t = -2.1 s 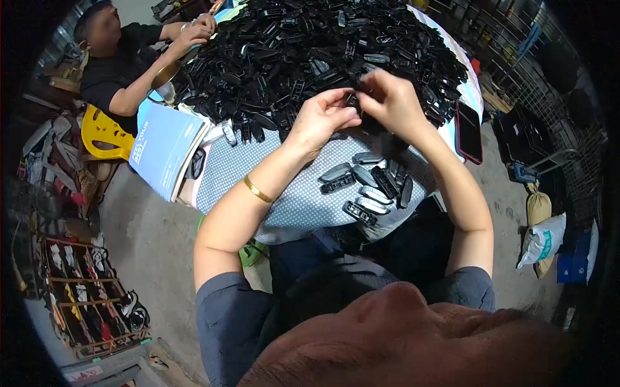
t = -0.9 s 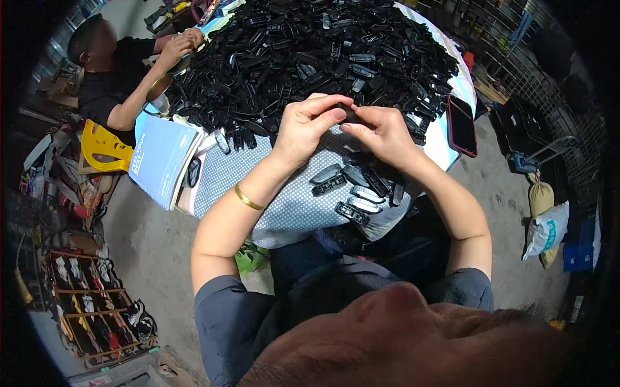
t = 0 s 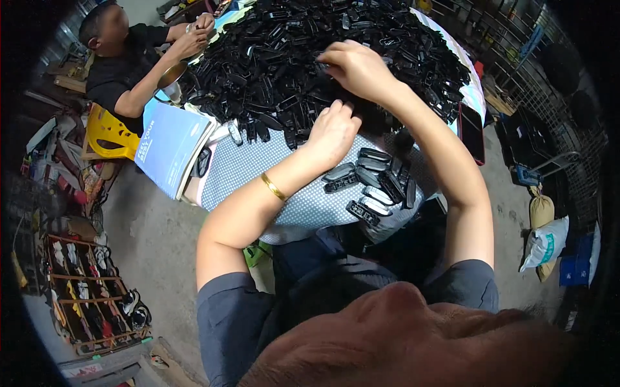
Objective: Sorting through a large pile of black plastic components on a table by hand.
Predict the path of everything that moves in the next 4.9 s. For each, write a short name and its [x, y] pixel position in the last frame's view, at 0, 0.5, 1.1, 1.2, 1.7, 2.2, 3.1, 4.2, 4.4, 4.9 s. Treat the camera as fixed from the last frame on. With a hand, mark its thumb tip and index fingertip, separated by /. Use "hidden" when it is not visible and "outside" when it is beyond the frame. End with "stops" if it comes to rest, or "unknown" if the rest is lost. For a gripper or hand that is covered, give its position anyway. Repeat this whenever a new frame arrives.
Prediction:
black oblong plastic clip: hidden [351, 98] [364, 102] [363, 104] [367, 102] [368, 113] [378, 155] stops
black oblong plastic clip: hidden hidden hidden hidden hidden hidden hidden [364, 104] [375, 113] [368, 109]
left hand: [349, 130]/[353, 122] [358, 109]/[356, 99] [351, 101]/[356, 87] [362, 113]/[367, 96] [357, 106]/[360, 93] [356, 107]/[365, 96] [353, 137]/[358, 125] [362, 111]/[360, 95] [368, 125]/[368, 109] [357, 118]/[358, 99]
right hand: [328, 71]/[321, 59] [319, 42]/[313, 28] [373, 103]/[364, 98] [371, 104]/[362, 99] [365, 111]/[371, 102] [359, 128]/[362, 113] [321, 69]/[313, 56] [377, 104]/[378, 67] [383, 104]/[381, 88] [379, 106]/[372, 108]

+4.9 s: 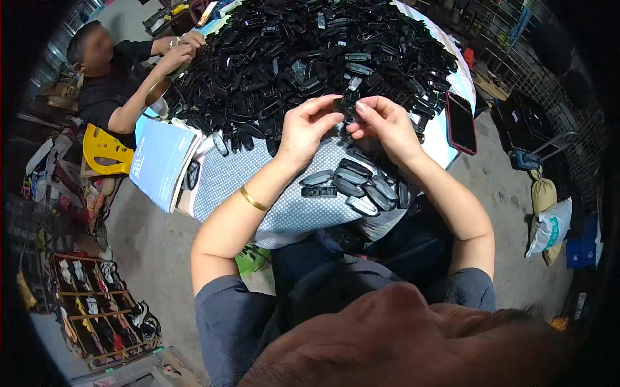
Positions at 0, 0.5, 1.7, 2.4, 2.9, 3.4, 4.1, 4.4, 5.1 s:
black oblong plastic clip: hidden hidden hidden hidden hidden hidden [349, 142] [366, 144] [368, 134]
left hand: [337, 118]/[337, 99] [333, 108]/[341, 95] [393, 230]/[410, 181] [267, 129]/[255, 109] [353, 144]/[344, 113] [354, 143]/[341, 135] [340, 139]/[349, 122] [354, 139]/[360, 132] [360, 141]/[364, 124]
right hand: [357, 104]/[351, 106] [342, 125]/[345, 115] [416, 162]/[398, 163] [292, 154]/[278, 125] [359, 150]/[357, 135] [379, 128]/[378, 118] [389, 126]/[384, 117] [375, 137]/[372, 130] [367, 145]/[373, 133]

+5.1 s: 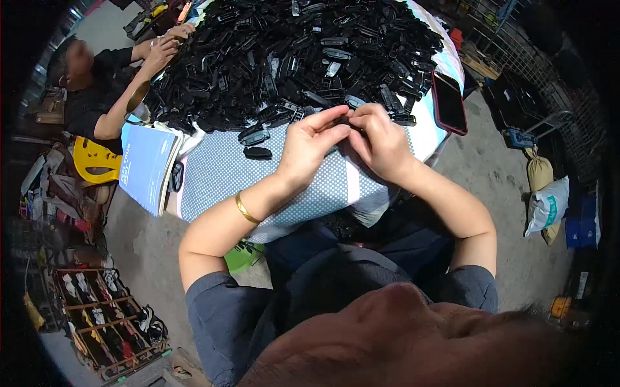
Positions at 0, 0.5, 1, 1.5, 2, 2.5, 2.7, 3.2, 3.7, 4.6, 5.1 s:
black oblong plastic clip: [347, 120] [352, 133] [352, 170] stops
black oblong plastic clip: hidden hidden hidden hidden hidden [345, 122] [344, 121] [348, 121] [351, 136] [327, 164] [327, 164]
black oblong plastic clip: hidden hidden hidden hidden hidden hidden hidden hidden hidden [339, 131] [347, 115]
left hand: [340, 128]/[345, 109] [337, 127]/[349, 118] [336, 141]/[343, 122] [329, 135]/[337, 115] [324, 138]/[330, 107] [341, 127]/[336, 111] [346, 133]/[345, 113] [341, 124]/[345, 107] [338, 129]/[349, 117] [336, 140]/[337, 123] [334, 116]/[348, 102]
right hand: [349, 131]/[354, 118] [345, 149]/[352, 137] [366, 180]/[377, 160] [379, 137]/[378, 122] [365, 133]/[359, 121] [356, 130]/[353, 121] [357, 127]/[354, 119] [353, 132]/[359, 119] [344, 150]/[352, 139] [371, 135]/[366, 105] [361, 127]/[360, 107]

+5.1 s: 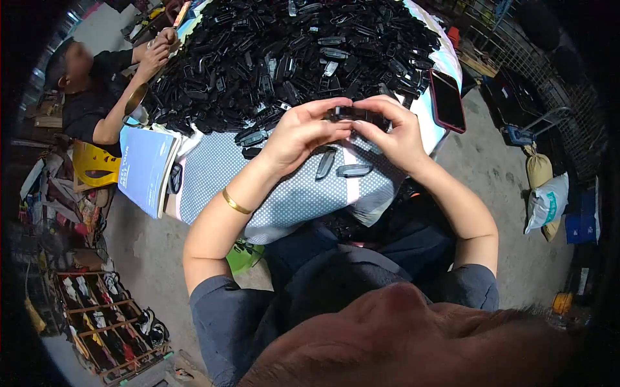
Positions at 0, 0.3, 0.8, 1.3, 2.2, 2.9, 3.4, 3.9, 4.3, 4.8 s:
black oblong plastic clip: [345, 114] [347, 120] [350, 121] [351, 133] [344, 167] stops
black oblong plastic clip: hidden hidden hidden hidden [349, 119] [328, 116] [340, 113] [341, 114] [345, 124] [337, 166]
left hand: [333, 115]/[346, 102] [336, 127]/[348, 107] [337, 125]/[341, 102] [339, 126]/[351, 117] [344, 127]/[347, 124] [326, 117]/[326, 102] [334, 118]/[338, 105] [337, 124]/[337, 102] [332, 119]/[344, 108] [348, 152]/[347, 141]
right hand: [359, 127]/[358, 107] [356, 134]/[358, 116] [353, 136]/[362, 120] [341, 149]/[351, 141] [353, 132]/[357, 110] [365, 124]/[349, 98] [359, 108]/[350, 111] [351, 119]/[348, 113] [339, 141]/[345, 133] [368, 127]/[371, 114]

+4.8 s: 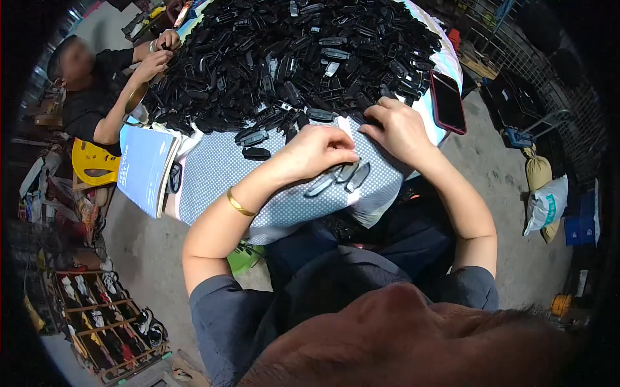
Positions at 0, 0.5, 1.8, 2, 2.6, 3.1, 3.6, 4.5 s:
black oblong plastic clip: [336, 167] [350, 159] stops
black oblong plastic clip: hidden [351, 132] [341, 110] [347, 118] hidden hidden hidden hidden
left hand: [348, 153]/[347, 142] [349, 140]/[348, 125] [334, 119]/[332, 95] [331, 113]/[336, 93] [340, 139]/[344, 118] [329, 124]/[331, 110] [307, 102]/[312, 88] [309, 100]/[316, 87]
right hand: [368, 128]/[371, 115] [368, 116]/[358, 104] [346, 118]/[346, 108] [337, 133]/[341, 125] [462, 144]/[455, 98] [568, 262]/[574, 230] [580, 277]/[591, 259] [343, 96]/[341, 87]

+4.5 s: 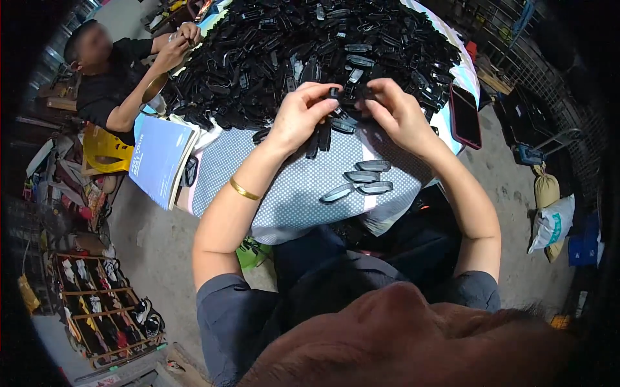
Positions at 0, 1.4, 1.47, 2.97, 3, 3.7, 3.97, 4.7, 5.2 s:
black oblong plastic clip: [337, 95] [354, 115] [357, 126] hidden hidden [366, 161] stops
black oblong plastic clip: hidden hidden hidden hidden hidden [346, 138] [348, 131] [349, 119] [353, 121]
left hand: [333, 105]/[340, 92] [342, 110]/[346, 98] [336, 115]/[334, 101] [354, 142]/[352, 130] [353, 143]/[351, 131] [353, 143]/[351, 130] [356, 143]/[353, 128] [354, 128]/[350, 105] [352, 130]/[351, 113]
right hand: [367, 103]/[365, 94] [353, 132]/[359, 121] [358, 142]/[364, 130] [256, 17]/[265, 1] [261, 15]/[271, 1] [312, 26]/[314, 23] outside [320, 51]/[319, 39] [366, 73]/[365, 60]

